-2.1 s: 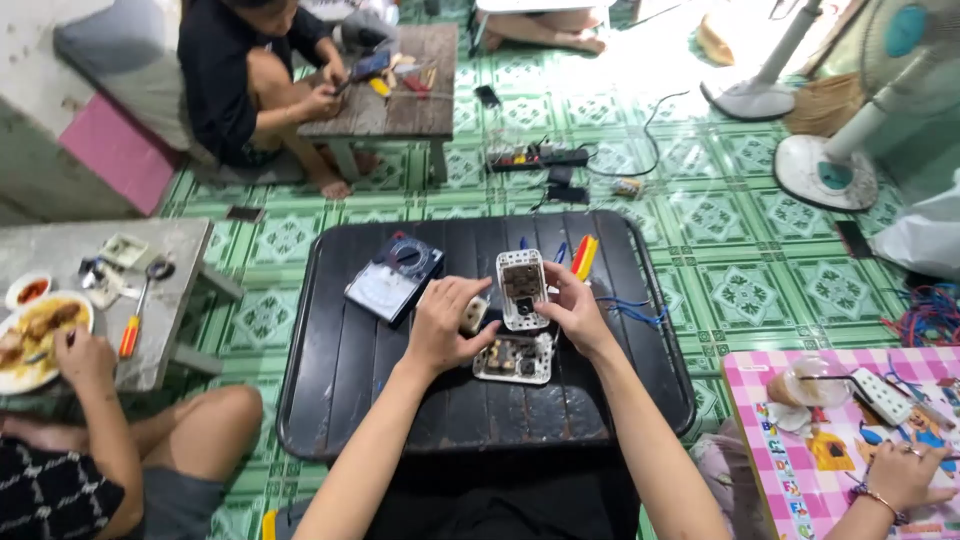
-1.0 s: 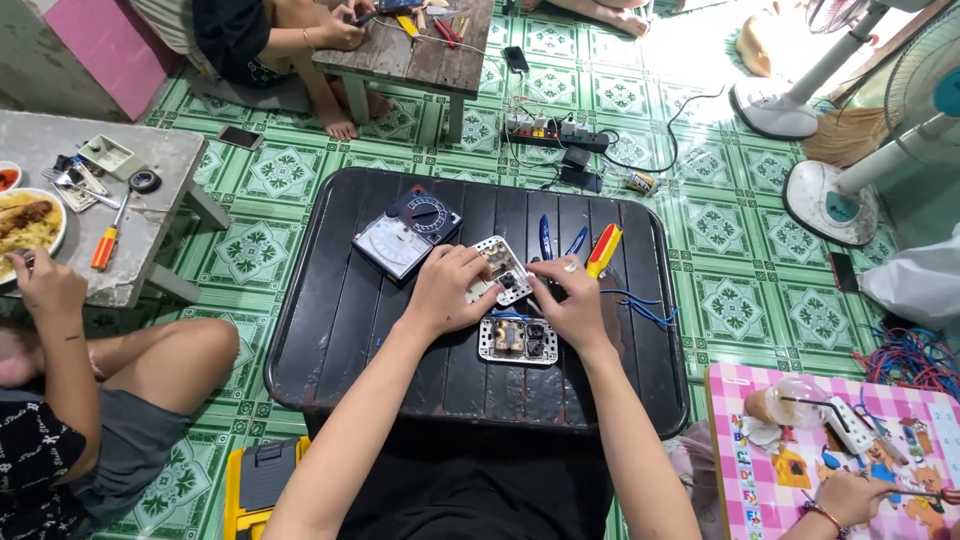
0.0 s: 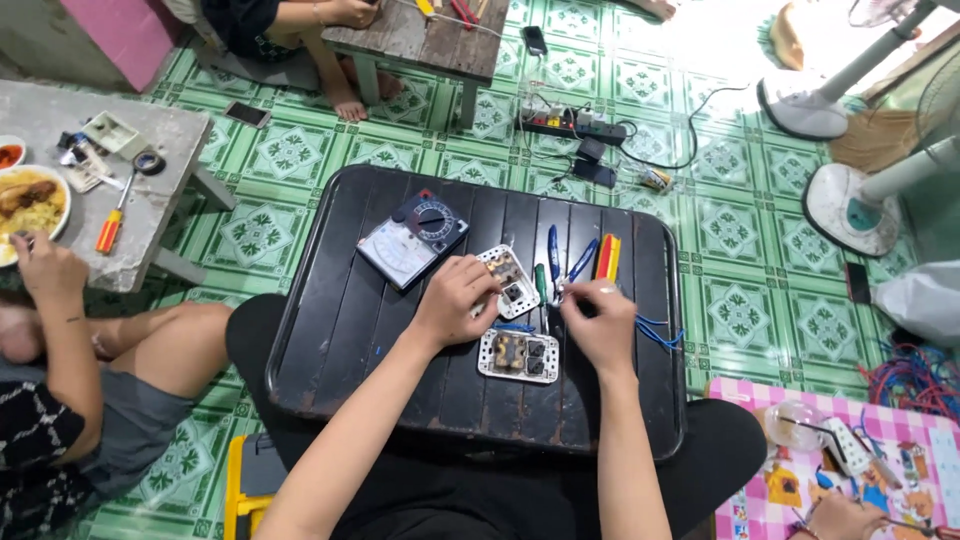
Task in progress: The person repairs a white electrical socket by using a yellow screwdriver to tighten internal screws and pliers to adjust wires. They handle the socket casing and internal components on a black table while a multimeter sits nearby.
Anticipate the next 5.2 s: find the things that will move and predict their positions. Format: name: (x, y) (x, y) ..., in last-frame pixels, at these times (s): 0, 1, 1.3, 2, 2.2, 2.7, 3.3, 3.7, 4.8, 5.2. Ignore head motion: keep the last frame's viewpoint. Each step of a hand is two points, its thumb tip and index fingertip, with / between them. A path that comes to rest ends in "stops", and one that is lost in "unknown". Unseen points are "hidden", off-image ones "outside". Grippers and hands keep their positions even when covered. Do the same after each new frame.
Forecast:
left hand: (497, 293)/(498, 294) (494, 283)/(497, 287) (496, 280)/(498, 280) (521, 279)/(513, 271) (515, 280)/(513, 270) (520, 276)/(516, 265) (520, 274)/(512, 266) (520, 276)/(509, 269) (519, 274)/(509, 268) (508, 278)/(509, 267)
right hand: (565, 296)/(558, 292) (552, 300)/(547, 298) (552, 293)/(553, 290) (535, 262)/(532, 253) (527, 266)/(519, 260) (531, 276)/(528, 250) (526, 285)/(529, 242) (526, 285)/(531, 240) (535, 273)/(536, 233) (524, 272)/(494, 252)

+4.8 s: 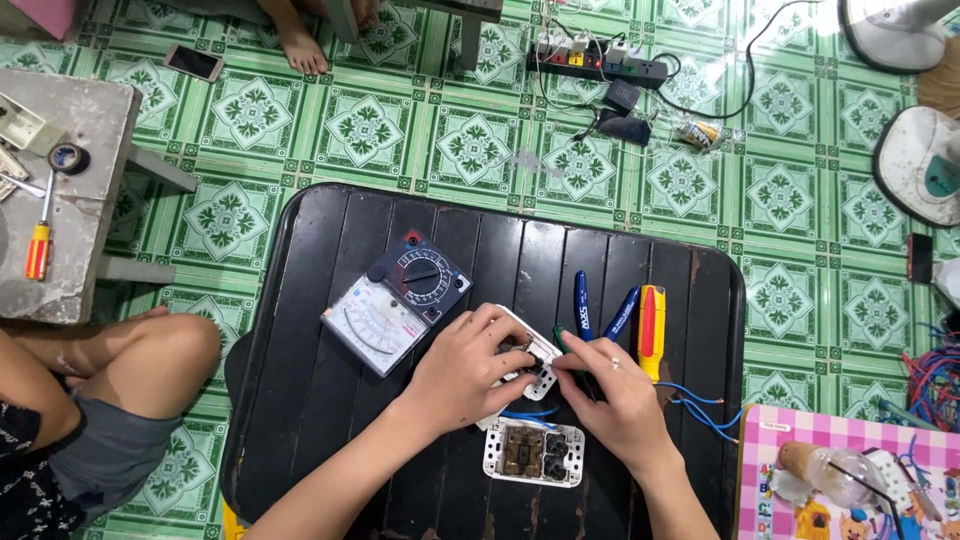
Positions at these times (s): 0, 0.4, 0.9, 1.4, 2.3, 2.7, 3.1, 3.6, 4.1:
white socket casing with brass contacts: (523, 354) (519, 352) (521, 357) (523, 357) (527, 360) (536, 367) (544, 377) (572, 382) (557, 422)
left hand: (536, 373)/(523, 363) (521, 371)/(523, 358) (523, 371)/(504, 360) (524, 374)/(506, 359) (526, 374)/(530, 358) (532, 383)/(536, 374) (556, 394)/(548, 386) (596, 411)/(591, 403) (555, 389)/(597, 395)
right hand: (558, 371)/(564, 333) (543, 372)/(504, 354) (545, 376)/(510, 350) (551, 373)/(511, 339) (608, 389)/(625, 324) (612, 388)/(632, 335) (593, 403)/(623, 345) (598, 398)/(599, 370) (651, 387)/(633, 380)

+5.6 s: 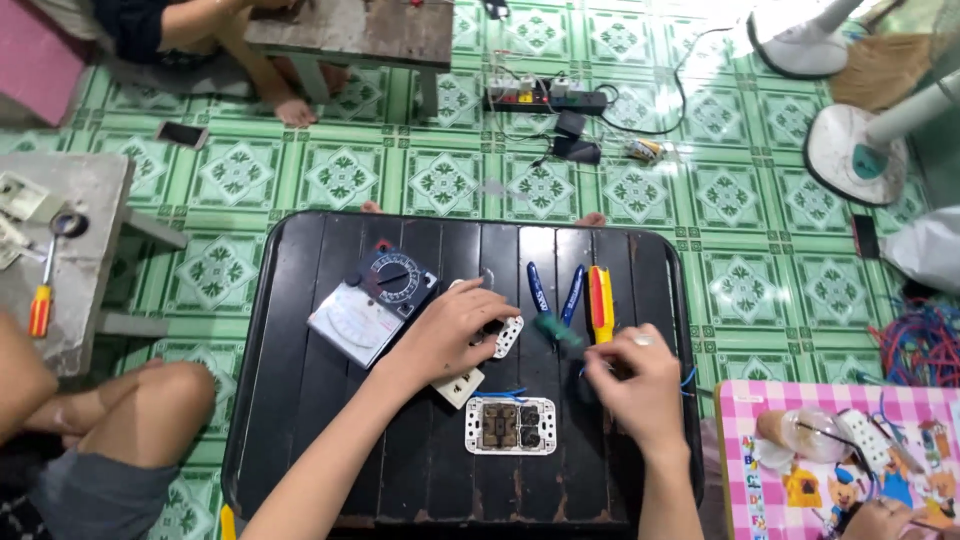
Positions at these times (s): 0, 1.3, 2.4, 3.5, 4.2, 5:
yellow and red screwdriver: (602, 309) (602, 309) (610, 348) (575, 452) stops
small green screwdriver: (567, 337) (576, 376) (552, 383) stops
short blue wire: hidden hidden (690, 397) (690, 397) (601, 368) (580, 346)
left hand: (495, 333)/(519, 313) (501, 381)/(505, 335) (502, 389)/(505, 339) (503, 373)/(495, 348) (480, 345)/(495, 326) (471, 346)/(494, 304)
right hand: (591, 352)/(593, 359) (562, 370)/(564, 366) (615, 336)/(607, 331) (628, 369)/(623, 351) (630, 371)/(630, 365) (602, 343)/(580, 333)

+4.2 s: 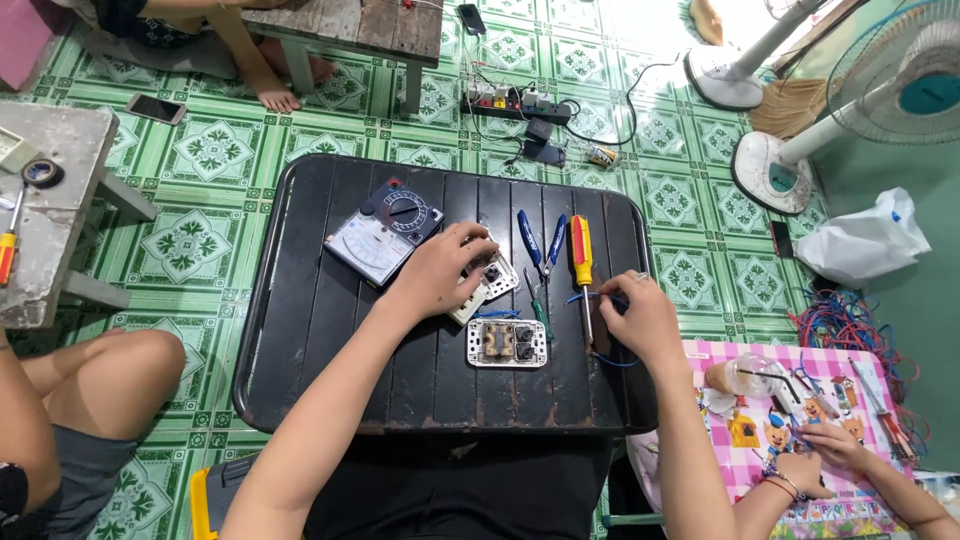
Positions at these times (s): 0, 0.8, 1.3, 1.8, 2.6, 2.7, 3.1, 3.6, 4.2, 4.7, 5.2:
white socket casing with brass contacts: (487, 266) (488, 261) (487, 246) (487, 224) stops
cream socket block with blue wires: (465, 305) (465, 305) (465, 305) (453, 303) (471, 283) (481, 301) (506, 299) (503, 299) (500, 298) stops
yellow and red screwdriver: (582, 268) (582, 268) (582, 268) (582, 268) (582, 268) (582, 268) (587, 185) (587, 170) (545, 203) (540, 186) (542, 176)
short blue wire: (579, 297) (570, 249) (555, 227) (550, 242) (527, 228) stops
left hand: (476, 272)/(491, 253) (471, 266)/(492, 229) (475, 246)/(495, 222) (490, 283)/(478, 268) (495, 276)/(504, 244) (486, 300)/(515, 255) (521, 299)/(516, 257) (516, 306)/(517, 260) (517, 300)/(515, 263) (514, 290)/(509, 265) (513, 294)/(509, 265)
right hand: (602, 300)/(603, 296) (585, 255)/(569, 244) (557, 224)/(552, 216) (548, 245)/(546, 224) (553, 236)/(547, 230) (568, 225)/(564, 219) (574, 243)/(592, 218) (657, 222)/(624, 202) (536, 262)/(562, 227) (543, 253)/(548, 208) (548, 225)/(539, 204)

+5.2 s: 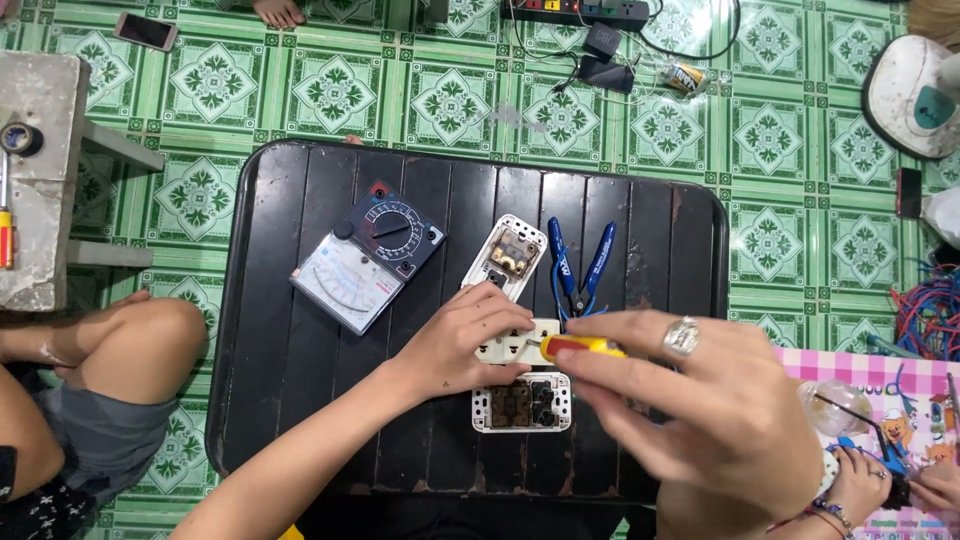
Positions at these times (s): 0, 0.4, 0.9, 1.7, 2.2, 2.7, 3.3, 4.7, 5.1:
yellow and red screwdriver: (567, 348) (569, 351) (569, 372) (565, 360) (568, 364) (588, 357) (580, 389) (588, 362) (610, 358)
left hand: (532, 368)/(531, 328) (529, 372)/(533, 330) (532, 366)/(533, 328) (531, 373)/(538, 337) (533, 375)/(542, 332) (551, 350)/(558, 336) (552, 356)/(535, 344) (537, 351)/(563, 346) (530, 351)/(548, 313)
right hand: (576, 384)/(564, 357) (585, 392)/(561, 369) (564, 423)/(540, 336) (591, 389)/(581, 356) (609, 409)/(585, 387) (582, 373)/(582, 350) (600, 435)/(569, 412) (572, 401)/(546, 381) (570, 395)/(552, 367)

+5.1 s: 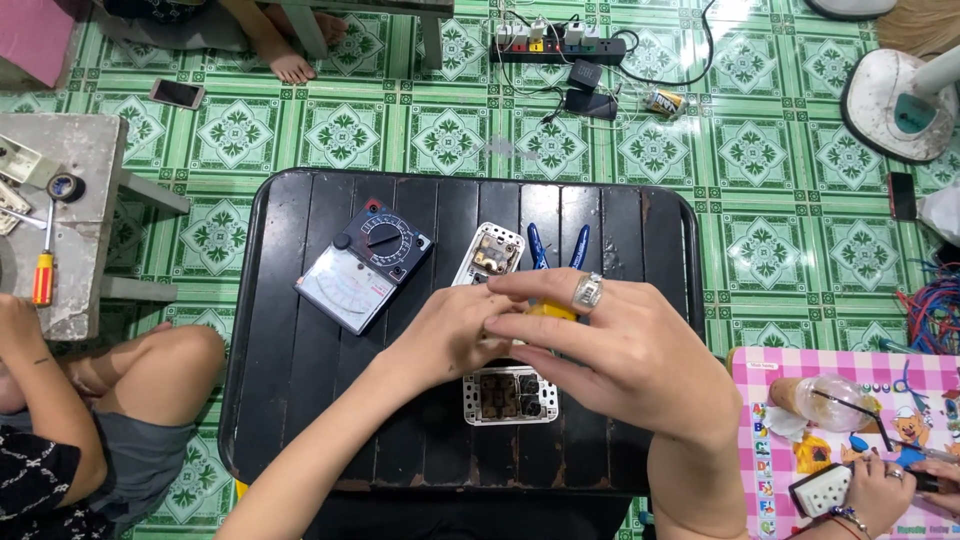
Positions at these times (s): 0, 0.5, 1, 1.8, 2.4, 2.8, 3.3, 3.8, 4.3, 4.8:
yellow and red screwdriver: (547, 314) (565, 306) (651, 291) (478, 353) (468, 373) (446, 391) (454, 390) (494, 332) (500, 312) (504, 308)
left hand: (510, 344)/(523, 307) (502, 327)/(528, 304) (516, 305)/(534, 275) (479, 370)/(485, 322) (482, 375)/(489, 341) (486, 367)/(492, 337) (483, 369)/(491, 335) (483, 370)/(493, 335) (485, 371)/(493, 343) (487, 376)/(491, 346)
right hand: (514, 346)/(495, 320) (547, 320)/(502, 296) (688, 271)/(701, 262) (484, 318)/(483, 310) (462, 346)/(459, 332) (445, 371)/(422, 366) (450, 379)/(436, 350) (515, 330)/(500, 268) (482, 338)/(483, 323) (478, 341)/(481, 324)

